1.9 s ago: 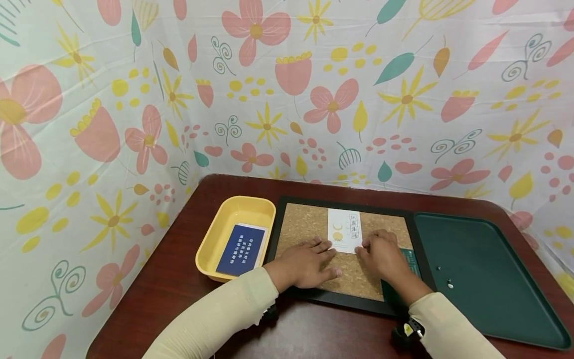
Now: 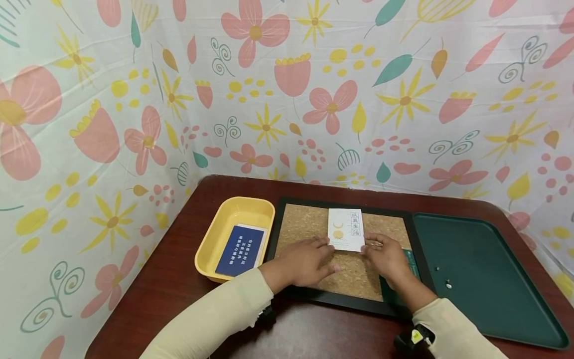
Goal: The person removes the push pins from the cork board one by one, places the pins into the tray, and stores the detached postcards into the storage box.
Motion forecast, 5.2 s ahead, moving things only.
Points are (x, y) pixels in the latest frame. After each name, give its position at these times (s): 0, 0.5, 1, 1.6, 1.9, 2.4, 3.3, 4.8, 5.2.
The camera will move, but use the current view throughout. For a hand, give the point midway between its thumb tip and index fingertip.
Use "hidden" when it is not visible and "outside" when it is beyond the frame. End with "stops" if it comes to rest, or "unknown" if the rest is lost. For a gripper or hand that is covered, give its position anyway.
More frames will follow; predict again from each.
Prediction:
white postcard with moon drawing: (345, 229) (347, 230) (345, 231) (341, 232) (340, 234) (339, 234) (335, 236) (329, 238) (327, 238)
left hand: (345, 257) (327, 239) (313, 234) (282, 222) (269, 220) (248, 217) (223, 222) (224, 227) (224, 227)
right hand: (373, 243) (374, 244) (371, 245) (368, 245) (367, 247) (367, 248) (362, 252) (356, 255) (354, 254)

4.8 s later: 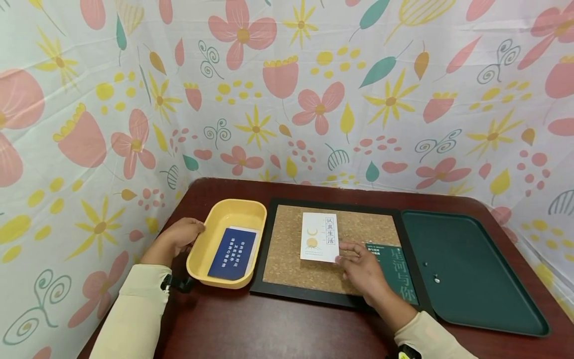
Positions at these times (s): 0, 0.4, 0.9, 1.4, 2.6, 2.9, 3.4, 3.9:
white postcard with moon drawing: (320, 237) (318, 237) (313, 237) (311, 237) (299, 238) (296, 237) (292, 237) (287, 237)
right hand: (347, 253) (345, 252) (340, 253) (337, 254) (326, 253) (323, 253) (319, 253) (314, 253)

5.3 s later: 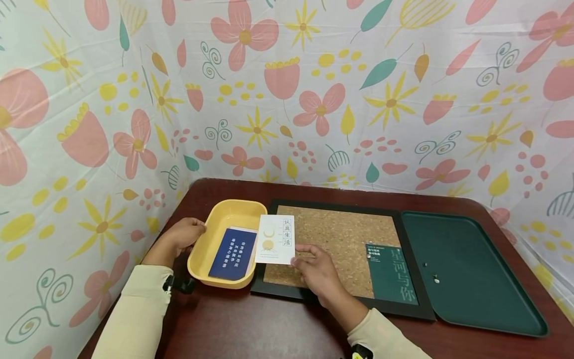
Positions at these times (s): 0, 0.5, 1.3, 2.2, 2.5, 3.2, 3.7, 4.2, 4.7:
white postcard with moon drawing: (276, 239) (270, 239) (263, 240) (255, 243) (250, 246) (236, 253) stops
left hand: (215, 228) (215, 228) (215, 229) (216, 229) (215, 228) (216, 228) (215, 228) (215, 226) (215, 212)
right hand: (302, 254) (298, 255) (288, 255) (279, 255) (277, 258) (284, 258) (291, 257) (308, 257) (330, 256)

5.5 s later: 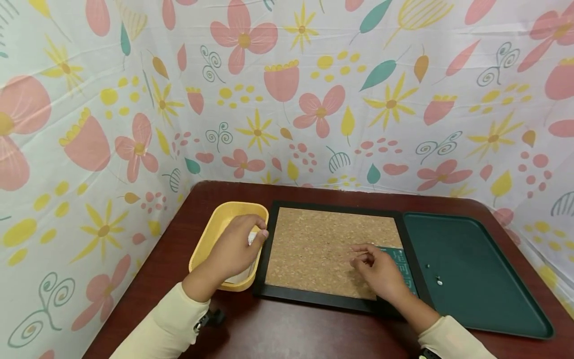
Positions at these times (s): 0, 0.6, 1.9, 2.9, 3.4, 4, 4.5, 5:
left hand: (276, 231) (317, 263) (364, 301) (393, 314) stops
right hand: (362, 254) (374, 251) (378, 258) (378, 257) (378, 258) (379, 259) (380, 258) (383, 253)

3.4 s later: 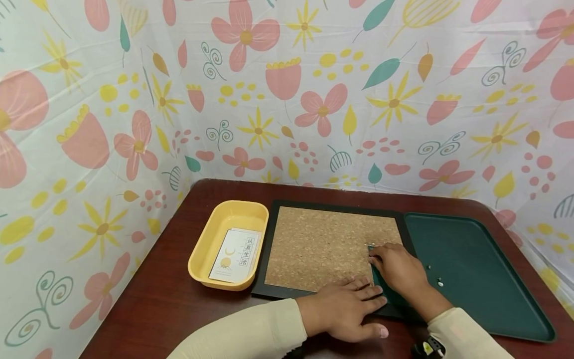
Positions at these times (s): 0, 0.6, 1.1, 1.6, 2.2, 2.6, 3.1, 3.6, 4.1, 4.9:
small metal push pin: (370, 257) (371, 256) (371, 256) (375, 253) (386, 254) (394, 255) (405, 258) (419, 260) (428, 264) (426, 272)
right hand: (379, 259) (380, 260) (381, 259) (384, 254) (397, 256) (404, 257) (416, 260) (428, 263) (437, 267) (435, 268)

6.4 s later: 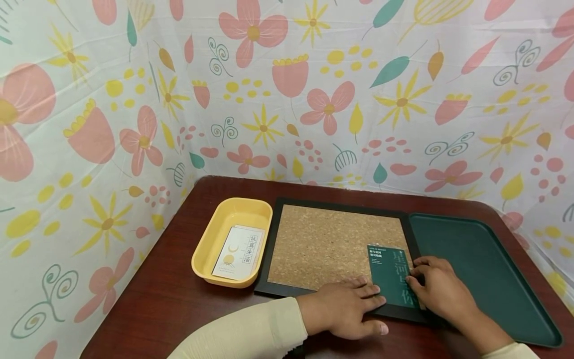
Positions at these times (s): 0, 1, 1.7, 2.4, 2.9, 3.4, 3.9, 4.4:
dark green postcard: (392, 276) (385, 269) (386, 269) (379, 264) (381, 261) stops
left hand: (396, 314) (395, 313) (393, 310) (384, 292) (354, 264) (305, 239) (263, 220) (228, 214)
right hand: (419, 280) (413, 267) (416, 268) (409, 269) stops

